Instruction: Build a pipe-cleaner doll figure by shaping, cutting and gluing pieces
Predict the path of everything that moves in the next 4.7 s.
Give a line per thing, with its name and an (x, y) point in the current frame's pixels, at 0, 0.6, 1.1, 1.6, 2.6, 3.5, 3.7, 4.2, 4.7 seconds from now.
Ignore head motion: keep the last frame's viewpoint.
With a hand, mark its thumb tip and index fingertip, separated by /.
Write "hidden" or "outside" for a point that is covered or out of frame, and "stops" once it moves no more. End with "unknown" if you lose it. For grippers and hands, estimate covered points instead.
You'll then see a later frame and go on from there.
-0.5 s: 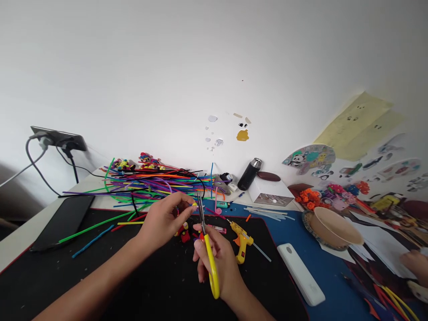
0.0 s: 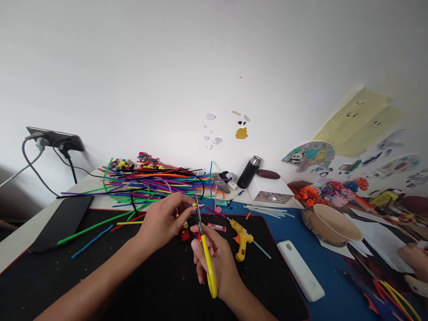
red and yellow handled scissors: (205, 247) (205, 246) (205, 244) (205, 247) (162, 286) (167, 283) stops
small yellow pipe-cleaner piece: (195, 205) (195, 206) (195, 208) (197, 212) (187, 195) (198, 206) (199, 208) stops
left hand: (193, 207)/(192, 205) (192, 208)/(193, 207) (194, 210)/(193, 210) (196, 213)/(195, 214) (190, 194)/(183, 203) (202, 204)/(195, 216) (204, 208)/(195, 218) stops
right hand: (190, 237)/(187, 234) (187, 238)/(189, 237) (186, 237)/(189, 238) (190, 239)/(190, 240) (157, 300)/(163, 282) (199, 206)/(197, 208) (200, 209)/(198, 210) (201, 208)/(199, 208) (204, 206)/(200, 210)

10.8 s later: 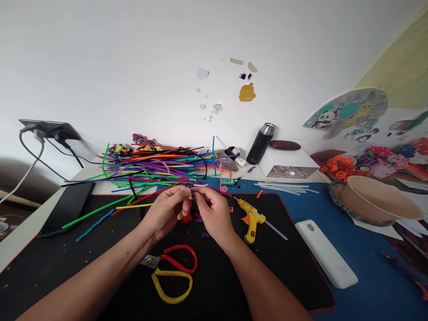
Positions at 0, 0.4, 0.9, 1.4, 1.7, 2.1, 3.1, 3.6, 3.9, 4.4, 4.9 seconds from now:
left hand: (194, 189)/(190, 199) (195, 188)/(195, 192) (198, 193)/(196, 190) (199, 192)/(198, 192) (197, 193)/(196, 193) (196, 193)/(197, 194) (193, 195)/(194, 195) (194, 195)/(195, 197) (194, 196)/(195, 197) (195, 199)/(194, 196) (188, 187)/(183, 195)
right hand: (195, 193)/(187, 193) (199, 188)/(194, 187) (199, 186)/(195, 189) (196, 189)/(195, 192) (195, 190)/(193, 193) (195, 192)/(193, 193) (193, 191)/(195, 197) (194, 193)/(197, 200) (193, 194)/(198, 201) (194, 194)/(197, 201) (197, 190)/(198, 195)

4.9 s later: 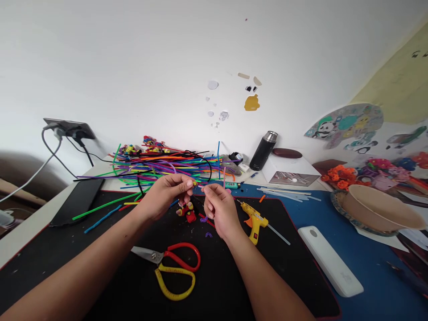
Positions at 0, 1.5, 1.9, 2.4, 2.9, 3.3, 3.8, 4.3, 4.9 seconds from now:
small yellow pipe-cleaner piece: (194, 183) (199, 190) (202, 188) (200, 189) (201, 188) (201, 188) (200, 190) stops
left hand: (197, 182)/(191, 191) (205, 194)/(198, 197) (204, 191)/(201, 194) (199, 190)/(202, 191) (201, 190)/(203, 186) (201, 191)/(200, 188) (199, 191)/(200, 191) stops

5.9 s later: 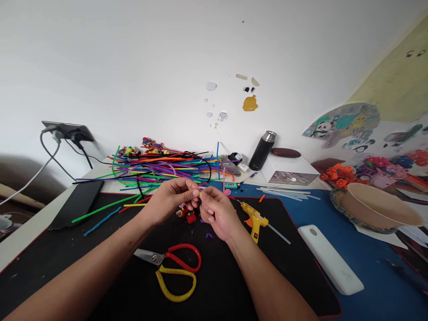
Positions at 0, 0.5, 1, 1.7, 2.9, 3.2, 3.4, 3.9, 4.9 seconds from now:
small yellow pipe-cleaner piece: (199, 192) (200, 193) (200, 190) (182, 210) (183, 208) (185, 206) (192, 198) (198, 192) (199, 187)
left hand: (203, 193)/(198, 194) (204, 193)/(198, 195) (201, 187)/(198, 192) (179, 175)/(199, 177) (174, 169)/(198, 176) (180, 168)/(199, 178) (195, 178)/(197, 184) (201, 190)/(199, 196) (200, 186)/(199, 195)
right hand: (201, 192)/(203, 198) (201, 193)/(204, 199) (201, 190)/(204, 195) (188, 213)/(182, 210) (187, 210)/(183, 206) (189, 207)/(187, 207) (195, 200)/(193, 201) (201, 195)/(198, 194) (205, 189)/(201, 188)

